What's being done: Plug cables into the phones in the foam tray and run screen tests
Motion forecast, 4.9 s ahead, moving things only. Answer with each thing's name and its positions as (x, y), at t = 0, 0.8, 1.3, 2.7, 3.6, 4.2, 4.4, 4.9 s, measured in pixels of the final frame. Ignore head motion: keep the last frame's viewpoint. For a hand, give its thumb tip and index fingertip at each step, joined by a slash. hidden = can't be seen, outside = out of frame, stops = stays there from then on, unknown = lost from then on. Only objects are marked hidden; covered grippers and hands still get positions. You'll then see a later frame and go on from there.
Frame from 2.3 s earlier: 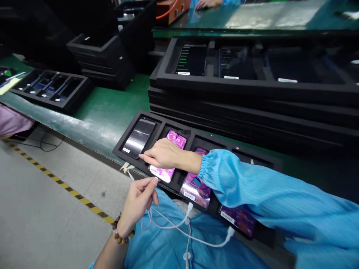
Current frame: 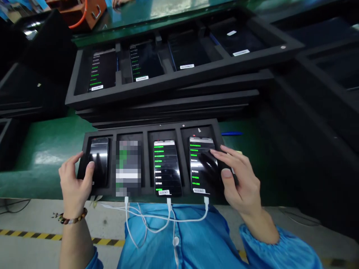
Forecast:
white charging cable: (167, 219) (167, 219) (167, 219) (167, 219) (167, 219) (167, 219) (204, 212) (208, 218)
left hand: (92, 161)/(86, 153) (168, 177)/(166, 151) (117, 171)/(125, 166) (106, 187)/(115, 174) (73, 173)/(82, 169) (159, 227)/(168, 218) (214, 224)/(212, 208) (222, 202)/(230, 208)
right hand: (222, 169)/(212, 154) (222, 181)/(211, 163) (227, 178)/(217, 160) (208, 185)/(194, 172) (207, 138)/(201, 131) (205, 136)/(195, 134) (208, 136)/(195, 136) (211, 136)/(194, 136)

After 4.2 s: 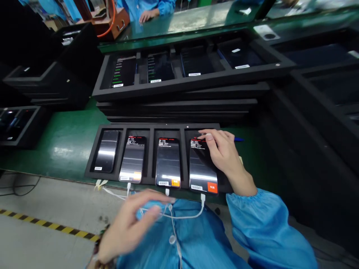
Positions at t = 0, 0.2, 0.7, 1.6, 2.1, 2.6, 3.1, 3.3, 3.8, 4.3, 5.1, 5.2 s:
white charging cable: (168, 216) (199, 209) (203, 214) (204, 214) (204, 214) (204, 214) (204, 213) (204, 213) (171, 213) stops
left hand: (157, 205)/(166, 201) (207, 212)/(207, 202) (216, 193)/(224, 204) (216, 191)/(226, 203) (215, 191)/(226, 203) (216, 191)/(226, 203) (216, 192)/(226, 203) (215, 192)/(226, 204) (222, 223)/(215, 203) (116, 144)/(110, 138) (96, 146)/(100, 137) (94, 145)/(103, 141)

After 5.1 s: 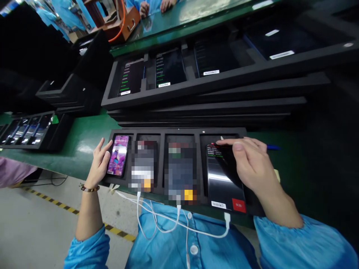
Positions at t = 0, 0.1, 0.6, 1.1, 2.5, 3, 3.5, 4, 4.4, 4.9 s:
white charging cable: (184, 226) (184, 226) (184, 226) (184, 226) (184, 226) (184, 226) (229, 216) (178, 224) (178, 226) (175, 227)
left hand: (109, 152)/(112, 143) (106, 151)/(115, 146) (104, 149)/(110, 141) (114, 154)/(109, 140) (112, 155)/(108, 143) (103, 157)/(102, 149) (245, 243)/(240, 235) (236, 211)/(240, 229) (226, 211)/(235, 231) (243, 228)/(250, 248)
right hand: (234, 145)/(217, 146) (233, 145)/(217, 146) (233, 145)/(217, 146) (234, 145)/(217, 147) (233, 146)/(217, 148) (233, 145)/(217, 146) (234, 145)/(216, 146) (233, 145)/(216, 147) (232, 147)/(215, 146) (217, 168)/(215, 147)

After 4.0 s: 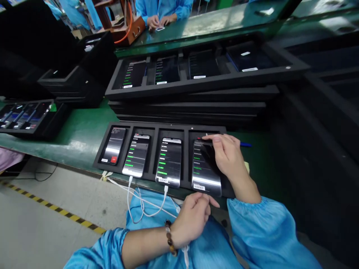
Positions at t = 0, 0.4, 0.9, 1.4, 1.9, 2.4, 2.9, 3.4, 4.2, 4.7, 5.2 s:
white charging cable: (164, 210) (164, 211) (161, 213) (135, 201) (141, 192) (138, 198) (136, 195) (120, 194) (101, 212) stops
black smartphone with label: (113, 146) (113, 146) (113, 146) (113, 146) (113, 146) (113, 146) (113, 146) (113, 146) (114, 151) (120, 153) (120, 152)
left hand: (212, 189)/(215, 207) (204, 187)/(211, 209) (216, 201)/(222, 221) (177, 208)/(188, 221) (128, 166)/(134, 170) (124, 173)/(132, 169) (132, 151)/(138, 152) (98, 165)/(108, 175) (91, 172)/(109, 173) (96, 171)/(114, 173) (100, 171)/(120, 172)
right hand: (214, 137)/(202, 141) (213, 139)/(201, 140) (201, 157)/(201, 140) (205, 144)/(203, 137) (178, 179)/(168, 169) (180, 167)/(169, 159) (188, 160)/(179, 151) (188, 156)/(178, 146) (101, 149)/(107, 148) (99, 157)/(112, 153) (100, 162)/(112, 156)

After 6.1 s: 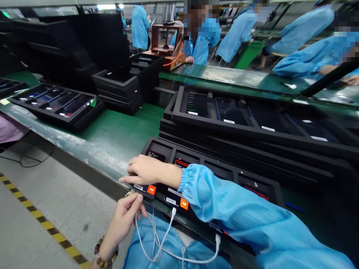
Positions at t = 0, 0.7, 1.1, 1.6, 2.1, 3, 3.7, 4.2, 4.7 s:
white charging cable: (141, 242) (139, 250) (136, 236) (144, 243) stops
black smartphone with label: (150, 175) (149, 173) (147, 174) (162, 175) stops
left hand: (143, 195)/(143, 213) (145, 197)/(150, 209) (144, 193)/(139, 213) (223, 132)/(218, 115) (242, 137)/(234, 117) (204, 92)/(197, 91) (195, 92)/(198, 88) (191, 95)/(195, 87) (188, 97)/(195, 91)
right hand: (117, 183)/(134, 178) (149, 152)/(156, 157) (146, 153)/(157, 157) (297, 108)/(278, 106) (283, 136)/(270, 126) (340, 112)/(313, 108) (294, 112)/(273, 104) (259, 108)/(241, 101) (284, 107)/(266, 98)

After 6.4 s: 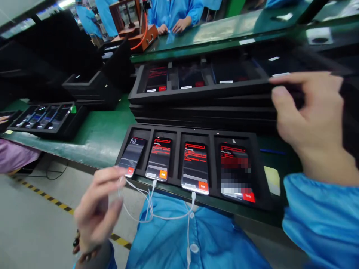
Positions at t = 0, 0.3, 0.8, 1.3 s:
left hand: (123, 200)/(127, 184) (115, 166)/(114, 170) (129, 172)/(127, 184) (132, 172)/(135, 180)
right hand: (275, 89)/(268, 82) (263, 125)/(254, 124) (256, 130)/(246, 135) (257, 130)/(244, 136)

